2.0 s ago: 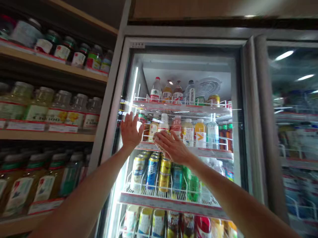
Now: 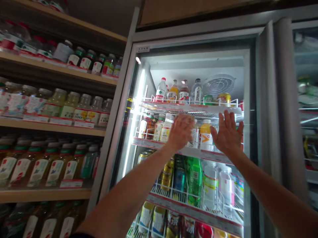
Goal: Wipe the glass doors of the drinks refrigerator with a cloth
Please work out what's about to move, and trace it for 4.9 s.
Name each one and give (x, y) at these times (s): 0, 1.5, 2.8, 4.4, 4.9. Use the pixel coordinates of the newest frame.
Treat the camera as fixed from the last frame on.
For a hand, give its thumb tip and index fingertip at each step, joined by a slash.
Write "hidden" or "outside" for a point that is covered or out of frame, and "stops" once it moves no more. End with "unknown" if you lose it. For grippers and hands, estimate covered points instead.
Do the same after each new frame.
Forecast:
crumpled beige patterned cloth: (187, 127) (156, 134) (139, 146) (130, 152) (147, 173)
left hand: (190, 132)/(193, 122) (158, 139)/(160, 129) (144, 152)/(145, 141) (136, 166)/(140, 156) (141, 183)/(149, 174)
right hand: (212, 127)/(220, 114) (202, 134)/(206, 121) (202, 137)/(209, 126) (204, 150)/(211, 138) unknown

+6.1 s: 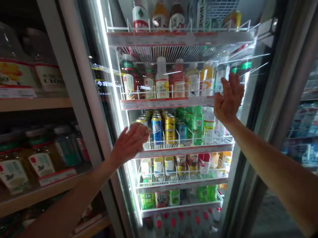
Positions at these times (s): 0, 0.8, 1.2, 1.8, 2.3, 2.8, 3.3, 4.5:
crumpled beige patterned cloth: (141, 131) (154, 114) (177, 113) (190, 135) (190, 106) (202, 120) (193, 96) hidden
left hand: (145, 149)/(151, 142) (165, 136)/(171, 125) (180, 132)/(189, 122) (187, 143)/(198, 136) (192, 127)/(202, 115) (198, 125)/(210, 115) (196, 117)/(205, 104) unknown
right hand: (217, 94)/(221, 79) (216, 95)/(220, 78) (215, 102)/(218, 86) (216, 103)/(218, 87) (213, 118)/(217, 103) (213, 121)/(217, 107) (213, 122)/(217, 107) unknown

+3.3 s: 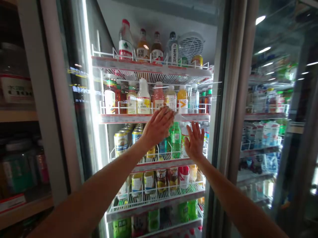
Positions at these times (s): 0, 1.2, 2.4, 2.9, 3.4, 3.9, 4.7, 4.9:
crumpled beige patterned cloth: (167, 114) hidden (211, 108) (214, 98) (192, 91) (163, 95) (156, 98) (181, 76)

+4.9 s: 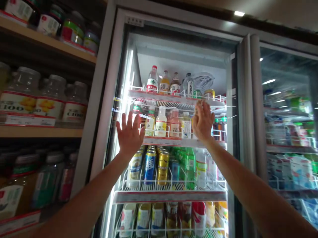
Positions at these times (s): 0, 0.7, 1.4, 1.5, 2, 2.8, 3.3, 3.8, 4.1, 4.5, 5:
crumpled beige patterned cloth: (200, 108) (175, 110) (163, 121) (182, 104) (171, 119) (180, 136) (201, 132) (188, 126) (175, 125) (176, 122) (159, 145)
left hand: (144, 127)/(138, 114) (143, 128)/(138, 115) (142, 130)/(138, 117) (142, 131)/(138, 117) (142, 131)/(138, 117) (142, 132)/(138, 118) (141, 136)/(137, 122) (139, 143)/(135, 128) (137, 145)/(135, 131) (138, 146)/(135, 132) (138, 148)/(135, 133)
right hand: (192, 118)/(193, 107) (174, 119)/(170, 109) (170, 129)/(162, 120) (175, 119)/(171, 107) (172, 130)/(167, 120) (190, 145)/(185, 133) (199, 144)/(196, 132) (183, 141)/(181, 128) (174, 143)/(168, 131) (174, 141)/(169, 128) (165, 159)/(157, 149)

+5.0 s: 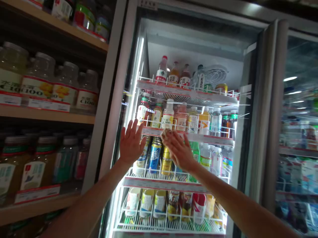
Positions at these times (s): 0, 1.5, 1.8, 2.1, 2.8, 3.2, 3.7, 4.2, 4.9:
crumpled beige patterned cloth: (166, 137) (155, 144) (160, 148) (155, 173) (178, 175) (192, 177) (210, 161) (241, 170) (244, 169)
left hand: (146, 138)/(143, 124) (136, 166)/(139, 152) (136, 166)/(139, 152) (138, 166)/(139, 152) (139, 168)/(139, 153) (164, 178)/(170, 163) (176, 182)/(183, 169) stops
right hand: (171, 150)/(164, 140) (159, 162)/(152, 153) (161, 169)/(153, 159) (161, 183)/(152, 176) (182, 180)/(175, 170) (193, 183)/(188, 172) (205, 179)/(202, 167) (231, 183)/(233, 172) (226, 179)/(230, 167)

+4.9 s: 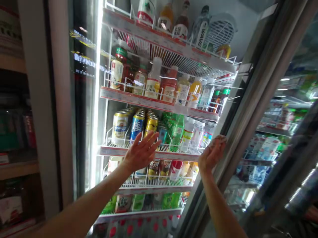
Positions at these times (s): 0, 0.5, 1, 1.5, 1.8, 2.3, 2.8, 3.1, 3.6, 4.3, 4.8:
crumpled beige patterned cloth: (220, 141) (182, 139) (211, 132) (205, 123) (215, 120) (190, 119) (198, 117) (184, 119) (181, 118) (168, 118) (189, 112)
left hand: (154, 151)/(161, 141) (155, 151)/(161, 141) (155, 152)/(161, 142) (155, 152)/(160, 141) (154, 151)/(160, 141) (154, 151)/(160, 142) (149, 126)/(151, 110) stops
right hand: (202, 150)/(208, 140) (184, 148)/(185, 137) (195, 140)/(200, 130) (195, 133)/(200, 122) (197, 131)/(204, 120) (192, 127)/(193, 114) (184, 130)/(187, 117) (178, 132)/(178, 120) (175, 132)/(176, 119) (168, 130)/(170, 117) (179, 125)/(182, 112)

